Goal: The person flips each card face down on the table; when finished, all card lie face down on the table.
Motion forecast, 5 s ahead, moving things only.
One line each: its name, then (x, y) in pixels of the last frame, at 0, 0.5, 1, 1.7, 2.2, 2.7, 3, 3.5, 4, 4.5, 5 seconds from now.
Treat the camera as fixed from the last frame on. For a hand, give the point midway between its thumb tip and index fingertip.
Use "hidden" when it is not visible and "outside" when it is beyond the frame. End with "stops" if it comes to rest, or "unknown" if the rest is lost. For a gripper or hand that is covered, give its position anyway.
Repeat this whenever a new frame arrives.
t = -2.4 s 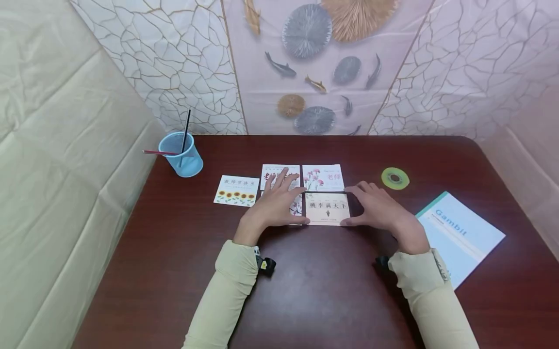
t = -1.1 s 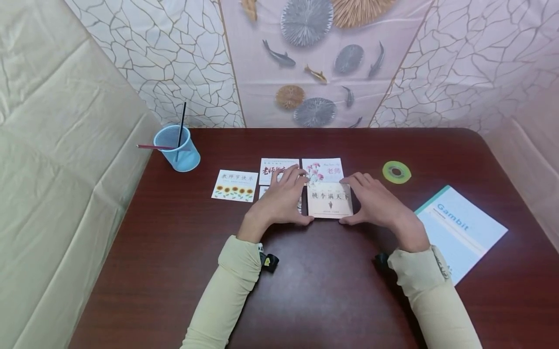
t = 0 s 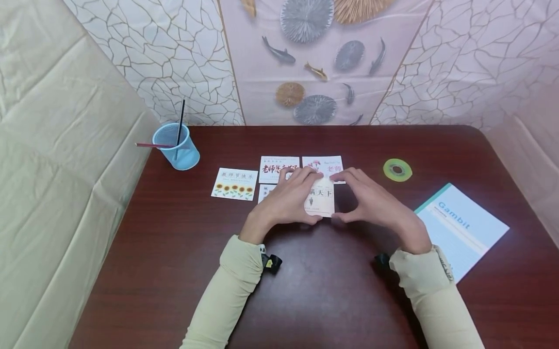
beige card with black calligraphy: (317, 197) (314, 197) (329, 193) (329, 187) (329, 195) (327, 202) stops
left hand: (326, 196) (329, 197) (336, 187) (323, 183) (314, 194) (313, 201) (310, 177) (310, 162) (316, 156) (315, 163) (321, 168)
right hand: (338, 199) (334, 197) (333, 193) (347, 194) (353, 197) (349, 201) (349, 180) (345, 169) (351, 167) (350, 167) (341, 171)

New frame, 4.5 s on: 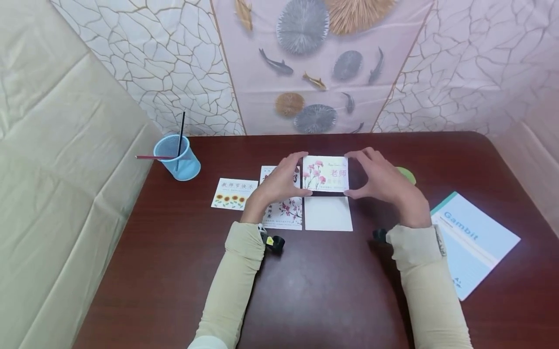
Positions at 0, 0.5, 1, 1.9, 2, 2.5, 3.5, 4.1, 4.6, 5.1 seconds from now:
left hand: (314, 172) (321, 178) (326, 180) (317, 166) (318, 167) (314, 179) (277, 171) stops
right hand: (351, 176) (341, 180) (335, 180) (335, 180) (336, 180) (348, 180) (321, 181) (299, 177) stops

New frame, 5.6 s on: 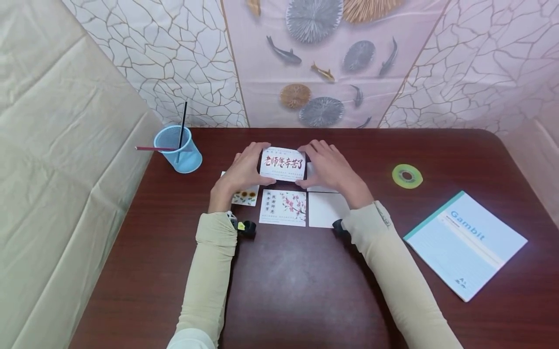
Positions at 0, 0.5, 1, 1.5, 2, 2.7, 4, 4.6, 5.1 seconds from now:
left hand: (278, 162) (279, 165) (297, 173) (299, 172) (301, 161) (295, 159) (273, 171) (280, 203) (279, 206)
right hand: (303, 167) (308, 170) (303, 174) (303, 173) (300, 171) (305, 172) (303, 175) (306, 206) (307, 207)

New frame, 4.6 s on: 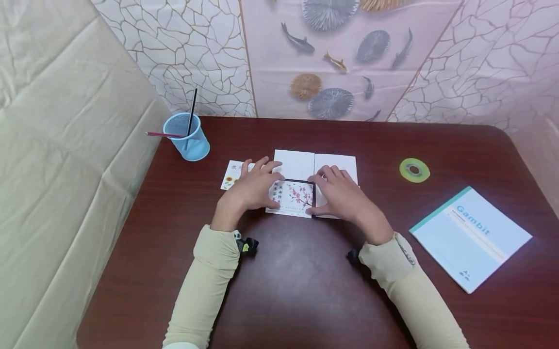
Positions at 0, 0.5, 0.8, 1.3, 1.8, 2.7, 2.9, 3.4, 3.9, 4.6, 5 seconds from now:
card with plum blossom branch: (290, 198) (290, 198) (292, 199) (292, 197) (290, 191) (286, 191) (287, 191) (285, 181) (295, 183) (290, 197) (292, 200)
left hand: (288, 193) (287, 196) (289, 196) (289, 197) (286, 190) (300, 192) (303, 193) (303, 183) (292, 177) (278, 194) (274, 183)

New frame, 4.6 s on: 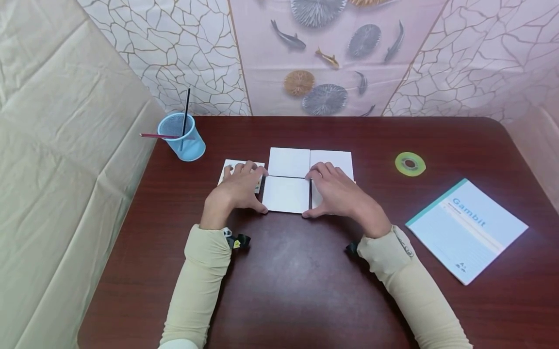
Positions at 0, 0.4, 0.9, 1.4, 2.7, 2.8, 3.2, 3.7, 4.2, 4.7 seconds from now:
card with sunflowers: (241, 174) (241, 174) (240, 176) (240, 177) (242, 173) (242, 174) (249, 173) (246, 171) (244, 167) (249, 162)
left hand: (274, 192) (269, 181) (242, 174) (235, 174) (237, 173) (239, 172) (256, 174) (253, 172) (263, 168) (253, 156)
right hand: (311, 197) (309, 192) (263, 179) (263, 178) (264, 178) (265, 176) (264, 176) (266, 173) (265, 171) (262, 175)

